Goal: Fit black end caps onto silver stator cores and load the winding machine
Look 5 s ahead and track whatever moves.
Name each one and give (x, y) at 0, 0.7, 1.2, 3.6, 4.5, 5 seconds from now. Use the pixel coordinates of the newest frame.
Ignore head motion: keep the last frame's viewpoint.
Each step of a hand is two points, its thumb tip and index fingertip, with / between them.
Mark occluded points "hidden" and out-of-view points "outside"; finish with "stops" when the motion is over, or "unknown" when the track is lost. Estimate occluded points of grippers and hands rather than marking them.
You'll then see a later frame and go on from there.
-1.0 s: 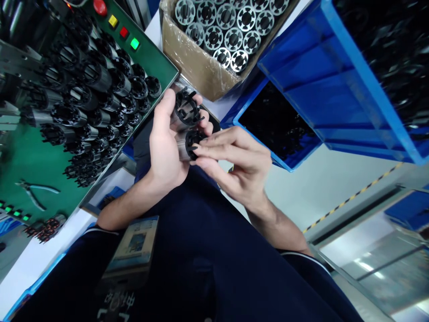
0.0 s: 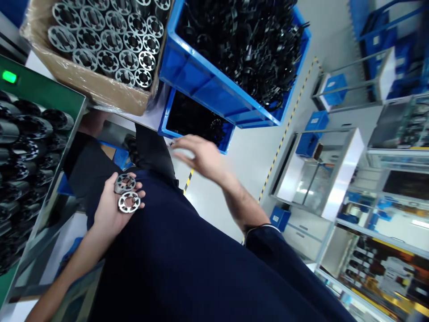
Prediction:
silver stator core: (125, 182) (132, 179) (126, 181) (109, 201) (105, 197) (105, 183)
silver stator core: (129, 202) (135, 196) (129, 199) hidden (114, 222) (116, 210)
black end cap: hidden hidden (213, 124) (111, 210) (106, 204) (97, 188)
black end cap: hidden hidden (220, 128) (133, 219) (135, 220) (125, 214)
left hand: (119, 173)/(131, 175) (128, 173)/(137, 172) (122, 165)/(135, 172) (92, 216)/(124, 169) (81, 208)/(128, 167) (81, 172)/(125, 157)
right hand: (173, 154)/(168, 150) (221, 137)/(213, 134) (214, 125)/(211, 118) (125, 195)/(110, 201) (111, 228)/(95, 198) (104, 210)/(82, 191)

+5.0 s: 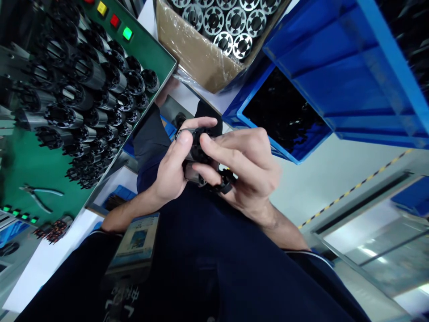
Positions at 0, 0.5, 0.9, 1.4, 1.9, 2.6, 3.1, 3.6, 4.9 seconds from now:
silver stator core: (192, 145) (195, 143) (196, 140) (174, 129) (176, 128) (185, 134) (170, 152) (13, 180) hidden
silver stator core: (194, 174) (198, 172) (199, 173) (185, 156) (187, 157) (190, 168) (175, 184) hidden hidden
black end cap: (202, 146) (205, 143) (207, 140) (178, 126) (185, 126) (197, 133) (183, 150) hidden hidden
black end cap: (225, 182) (244, 163) (242, 174) (224, 147) (204, 156) (205, 168) (186, 184) hidden hidden
left hand: (185, 125)/(212, 125) (181, 117)/(220, 129) (190, 126)/(218, 124) (174, 107)/(185, 115) (158, 101)/(191, 112) (171, 110)/(205, 121) (162, 138)/(184, 135) (14, 172)/(5, 170) (71, 150)/(60, 104)
right hand: (196, 170)/(195, 143) (210, 155)/(202, 133) (203, 161)/(199, 142) (221, 157)/(217, 139) (198, 173)/(196, 153) (200, 184)/(197, 172) unknown

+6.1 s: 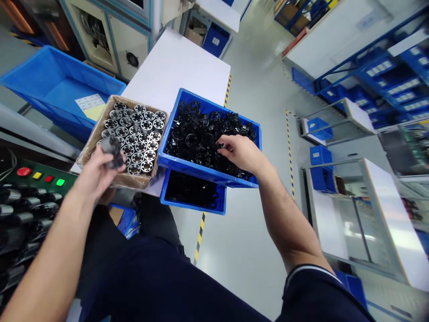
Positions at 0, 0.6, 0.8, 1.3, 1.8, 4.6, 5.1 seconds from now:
silver stator core: (109, 146) (113, 260) (92, 297) (77, 318) hidden (128, 248) (126, 253)
silver stator core: (115, 159) (117, 284) outside outside hidden (132, 267) (130, 270)
black pronged end cap: (220, 145) (189, 192) (107, 296) (94, 310) (102, 307) hidden hidden
black pronged end cap: hidden (204, 187) (137, 289) (119, 301) (125, 298) hidden hidden
left hand: (114, 149)/(113, 145) (100, 256)/(126, 244) (61, 303)/(119, 251) outside/(105, 275) unknown
right hand: (220, 150)/(217, 148) (181, 206)/(186, 183) outside/(113, 300) outside/(92, 313) outside/(96, 312) (173, 196)/(174, 191) (178, 196)/(175, 188)

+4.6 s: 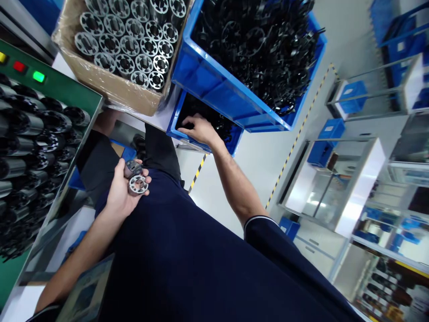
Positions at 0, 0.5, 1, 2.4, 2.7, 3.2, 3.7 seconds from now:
silver stator core: (132, 168) (131, 172) (126, 172) (105, 176) (96, 165) (104, 158) (106, 161)
silver stator core: (138, 184) (135, 187) (132, 189) (123, 196) (121, 187) (122, 186) (117, 187)
black end cap: hidden hidden (205, 120) (118, 172) (107, 159) (119, 158) (115, 158)
black end cap: hidden hidden hidden (168, 183) (153, 181) (136, 183) (127, 183)
left hand: (124, 157)/(139, 162) (122, 159)/(136, 164) (115, 154)/(131, 163) (120, 171)/(126, 162) (114, 157)/(113, 151) (100, 145)/(123, 144) (82, 137)/(122, 147)
right hand: (181, 130)/(181, 126) (186, 131)/(182, 123) (203, 123)/(199, 109) (152, 175)/(135, 168) (153, 189)/(142, 174) (143, 175)/(132, 176) (134, 198)/(122, 181)

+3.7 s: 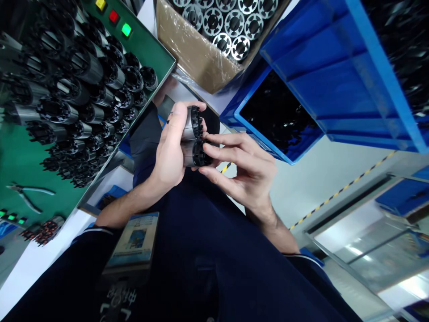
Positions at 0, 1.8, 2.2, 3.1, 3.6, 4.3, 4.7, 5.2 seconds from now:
silver stator core: (187, 123) (37, 145) hidden hidden hidden hidden hidden hidden
silver stator core: hidden hidden hidden hidden hidden (219, 26) (172, 140) (182, 124)
silver stator core: hidden hidden hidden hidden hidden (209, 62) (168, 154) (185, 171)
black pronged end cap: hidden hidden hidden hidden hidden outside outside (210, 127)
black pronged end cap: hidden hidden hidden hidden hidden hidden outside (293, 154)
left hand: (184, 86)/(202, 113) (21, 142)/(42, 136) (25, 152)/(49, 143) unknown
right hand: (198, 171)/(202, 150) (191, 185)/(169, 174) unknown

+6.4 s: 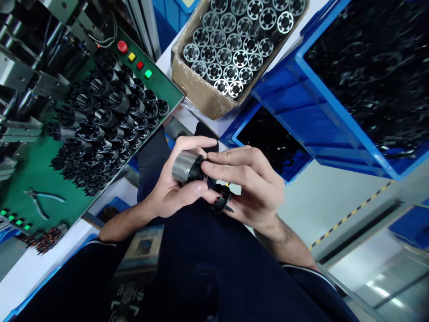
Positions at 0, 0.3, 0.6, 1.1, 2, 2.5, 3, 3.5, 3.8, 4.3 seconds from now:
silver stator core: (185, 166) (191, 173) (184, 171) (174, 144) (179, 140) (177, 148) (186, 164) (175, 169) (170, 177) (196, 197)
silver stator core: hidden hidden hidden (184, 169) (182, 167) (197, 166) (184, 182) (174, 185) (171, 193) (200, 219)
black pronged end cap: (198, 170) (203, 178) (197, 174) (180, 143) (186, 139) (180, 140) hidden hidden hidden hidden
black pronged end cap: (221, 199) (231, 196) (231, 199) (211, 173) (196, 167) (201, 155) hidden hidden hidden hidden
black end cap: hidden hidden hidden hidden hidden hidden hidden hidden (269, 140) (226, 195)
left hand: (205, 188)/(214, 146) (210, 199)/(221, 148) (195, 181)/(216, 159) (155, 124)/(186, 135) (163, 122)/(190, 128) (176, 139)/(175, 130) (179, 151)/(196, 159) (168, 160)/(184, 163) (164, 166)/(177, 170) (181, 190)/(204, 172)
right hand: (195, 192)/(201, 166) (209, 182)/(199, 173) (202, 186)/(194, 167) (210, 166)/(206, 166) (188, 181)/(195, 159) (184, 181)/(199, 161) (222, 159)/(217, 155) (251, 147)/(238, 138) (269, 146)/(259, 129) (233, 194)/(244, 165)

